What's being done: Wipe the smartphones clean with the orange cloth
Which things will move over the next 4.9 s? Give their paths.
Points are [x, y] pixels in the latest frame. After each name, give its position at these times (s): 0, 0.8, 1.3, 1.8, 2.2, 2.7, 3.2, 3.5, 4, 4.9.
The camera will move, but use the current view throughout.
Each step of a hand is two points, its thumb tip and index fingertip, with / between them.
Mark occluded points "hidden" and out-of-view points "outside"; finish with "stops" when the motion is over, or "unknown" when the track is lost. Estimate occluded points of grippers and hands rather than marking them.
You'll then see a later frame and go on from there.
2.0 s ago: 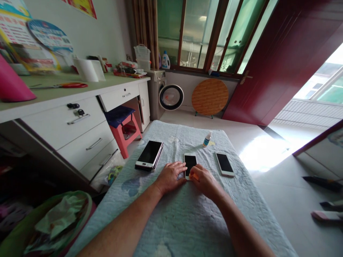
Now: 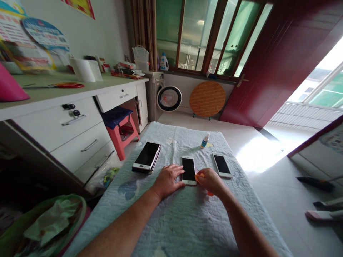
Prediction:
white and rose-gold smartphone: [189, 171] [188, 170] [186, 169] [181, 163] [185, 166] [186, 170] stops
orange cloth: [202, 179] [202, 182] [200, 182] [198, 180] [199, 179] [193, 176] [191, 177] [191, 179] [191, 165] [191, 165]
left hand: [185, 185]/[185, 173] [184, 184]/[185, 169] [188, 185]/[185, 169] [178, 171]/[180, 166] [186, 176]/[181, 163] [185, 184]/[184, 168] [181, 186]/[184, 173] [184, 185]/[182, 173] [186, 185]/[181, 176] [188, 186]/[184, 176]
right hand: [198, 177]/[198, 183] [197, 176]/[195, 177] [197, 173]/[195, 174] [195, 171]/[194, 174] [194, 169]/[194, 172] [192, 176]/[188, 176] [191, 178]/[188, 178] [190, 180]/[187, 180] [190, 165]/[189, 166] [191, 166]/[188, 166]

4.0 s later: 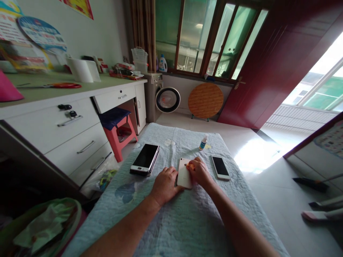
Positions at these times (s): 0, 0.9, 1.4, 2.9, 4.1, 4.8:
orange cloth: [190, 167] [190, 167] [183, 159] [191, 159] [195, 180] [183, 160]
right hand: [189, 167]/[188, 168] [190, 168]/[186, 168] [184, 158]/[181, 161] [192, 160]/[192, 163] [195, 182]/[194, 183] [184, 160]/[181, 162]

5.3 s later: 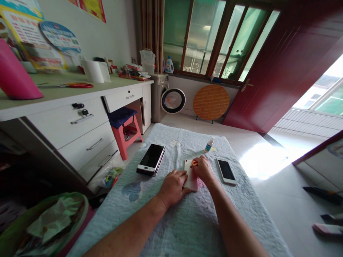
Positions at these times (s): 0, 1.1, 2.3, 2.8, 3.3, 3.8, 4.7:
orange cloth: [195, 163] [185, 162] [184, 168] [186, 165] [192, 172] [189, 163] [192, 178]
left hand: [193, 190]/[190, 179] [191, 189]/[188, 180] [190, 190]/[188, 180] [192, 187]/[188, 185] stops
right hand: [194, 164]/[193, 165] [186, 161]/[183, 164] [185, 167]/[182, 169] [187, 166]/[183, 169] [191, 171]/[188, 175] [190, 162]/[187, 166] [193, 177]/[190, 183]

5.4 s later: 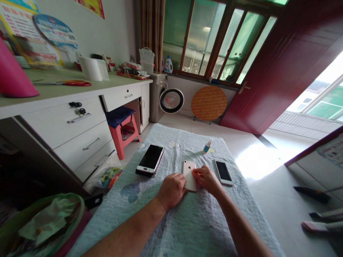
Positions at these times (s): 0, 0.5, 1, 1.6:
orange cloth: [196, 175] [194, 181] [185, 180] [185, 177]
left hand: [187, 190]/[184, 188] [185, 182]/[190, 177] [180, 178]/[187, 168] [178, 178]/[186, 167]
right hand: [195, 173]/[192, 175] [195, 181]/[191, 185] [185, 182]/[181, 186] [184, 181]/[180, 180]

